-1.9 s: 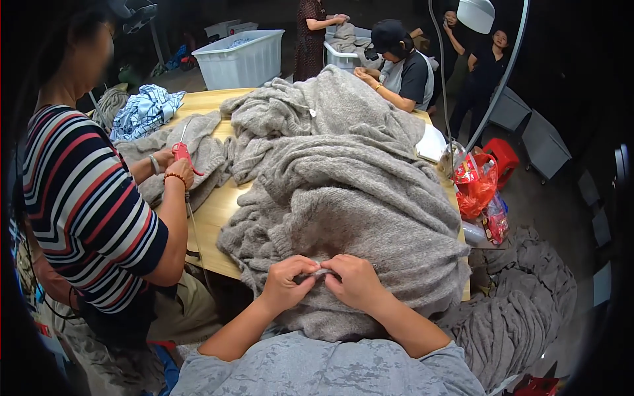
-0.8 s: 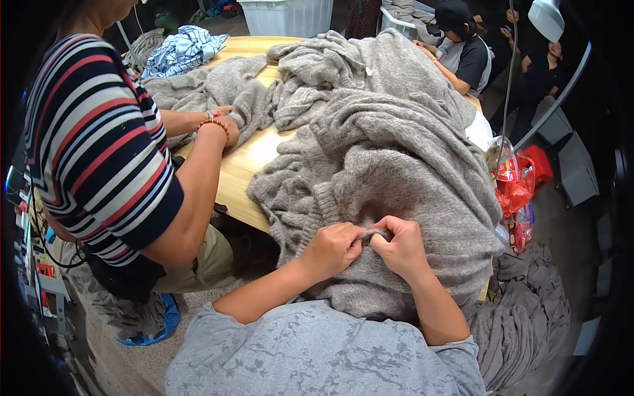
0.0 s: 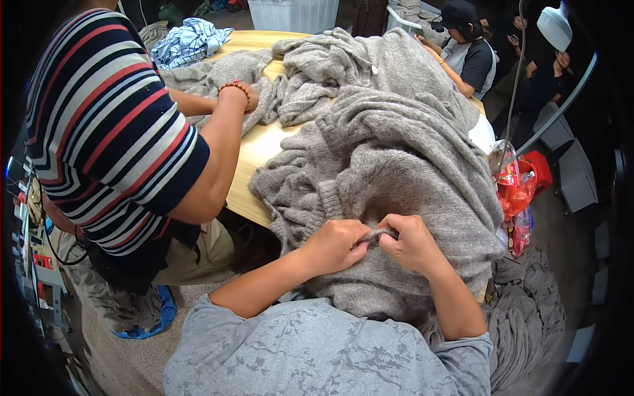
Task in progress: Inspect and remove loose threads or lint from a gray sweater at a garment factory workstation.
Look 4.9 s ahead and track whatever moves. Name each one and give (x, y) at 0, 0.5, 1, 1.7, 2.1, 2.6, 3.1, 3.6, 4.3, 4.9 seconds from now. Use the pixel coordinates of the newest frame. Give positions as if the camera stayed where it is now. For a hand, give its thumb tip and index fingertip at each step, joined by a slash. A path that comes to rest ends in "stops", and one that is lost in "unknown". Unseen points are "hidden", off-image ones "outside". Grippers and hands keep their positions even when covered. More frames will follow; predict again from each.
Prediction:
gray knit buttoned sweater: (401, 208) (400, 212) (403, 210) (398, 216) (409, 223) (407, 222) (407, 223) (405, 217) (408, 219) (411, 225)
left hand: (365, 244)/(368, 235) (362, 242)/(367, 235) (357, 247)/(368, 238) (354, 236)/(357, 233) (389, 258)/(400, 246) (389, 254)/(388, 251) (370, 267)/(375, 261) (371, 255)/(384, 251) (376, 257)/(385, 248) (379, 257)/(384, 255)
right hand: (386, 236)/(383, 231) (384, 241)/(381, 234) (386, 243)/(381, 235) (404, 266)/(409, 255) (417, 268)/(426, 261) (396, 261)/(399, 256) (402, 264)/(411, 256) (391, 248)/(395, 246) (395, 263)/(398, 251) (404, 256)/(400, 254)

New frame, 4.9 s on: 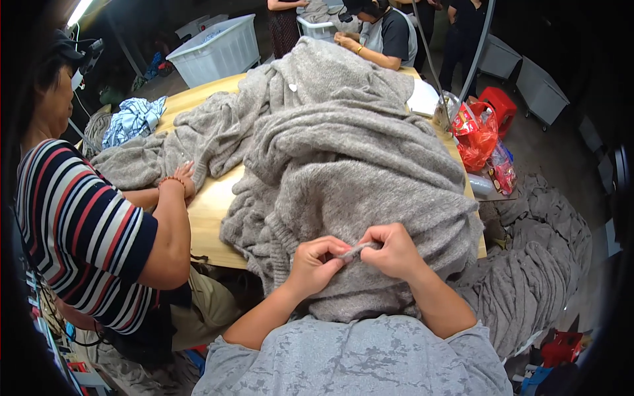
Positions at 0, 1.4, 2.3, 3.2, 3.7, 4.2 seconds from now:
gray knit buttoned sweater: (362, 220) (358, 218) (376, 225) (369, 224) (365, 230) (373, 224)
left hand: (344, 261)/(347, 257) (347, 250)/(350, 249) (379, 253)/(379, 245) (371, 268)/(372, 262) (367, 275)/(374, 267) (373, 257)/(383, 248)
right hand: (365, 251)/(362, 250) (365, 242)/(365, 244) (406, 253)/(408, 243) (392, 268)/(391, 259) (390, 248)/(386, 242) (390, 251)/(391, 251)

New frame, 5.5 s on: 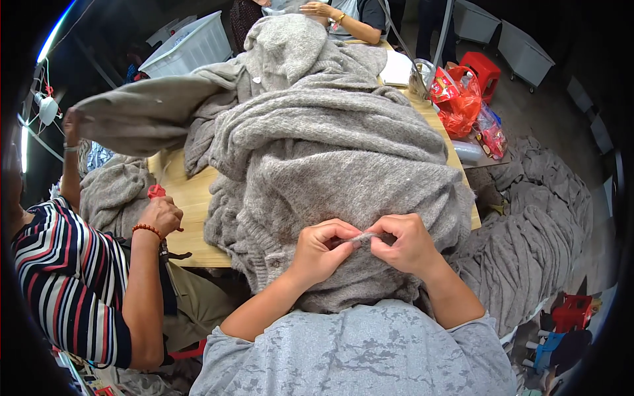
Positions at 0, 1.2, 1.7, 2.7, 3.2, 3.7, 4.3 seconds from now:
gray knit buttoned sweater: (347, 210) (356, 219) (382, 260) (592, 244) hidden hidden hidden
gray knit buttoned sweater: (325, 119) (325, 119) (325, 119) (325, 119) (339, 145) (353, 174) (363, 187)
left hand: (353, 245)/(357, 239) (352, 241)/(344, 221) (342, 307)/(361, 288) (319, 171)/(323, 172) (257, 158)/(260, 122) (316, 294)/(337, 254) (333, 278)/(342, 257)
right hand: (373, 241)/(370, 233) (386, 227)/(384, 215) (442, 325)/(448, 272) (580, 247)/(581, 246) (463, 204)/(464, 192) (426, 197)/(424, 182) (446, 231)/(432, 197)

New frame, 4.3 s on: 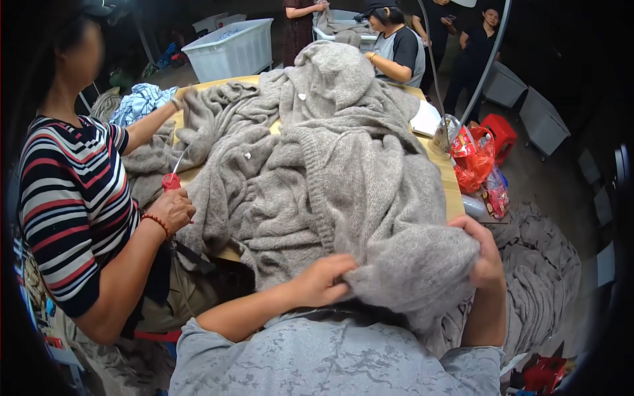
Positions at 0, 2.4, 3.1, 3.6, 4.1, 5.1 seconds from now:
gray knit buttoned sweater: (376, 218) (364, 224) (375, 207) (369, 218) (372, 215) (365, 216)
left hand: (344, 288)/(356, 270) (320, 258)/(321, 253) (321, 255)/(326, 246) (334, 295)/(342, 289) (322, 262)/(328, 253) (316, 229)/(320, 224)
right hand: (455, 255)/(446, 229) (371, 146)/(372, 142) (481, 145)/(474, 126) (358, 155)/(359, 146) (357, 210)/(350, 204) (469, 135)/(466, 134)

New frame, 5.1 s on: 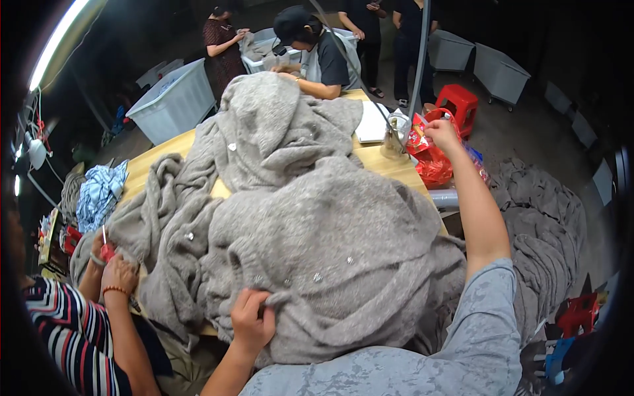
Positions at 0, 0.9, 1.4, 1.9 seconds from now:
left hand: (267, 304)/(268, 299) (256, 312)/(252, 301) (275, 314)/(271, 304) (278, 316)/(275, 306)
right hand: (421, 130)/(418, 130) (451, 207)/(450, 209) (428, 206)/(429, 208) (462, 209)/(460, 212)

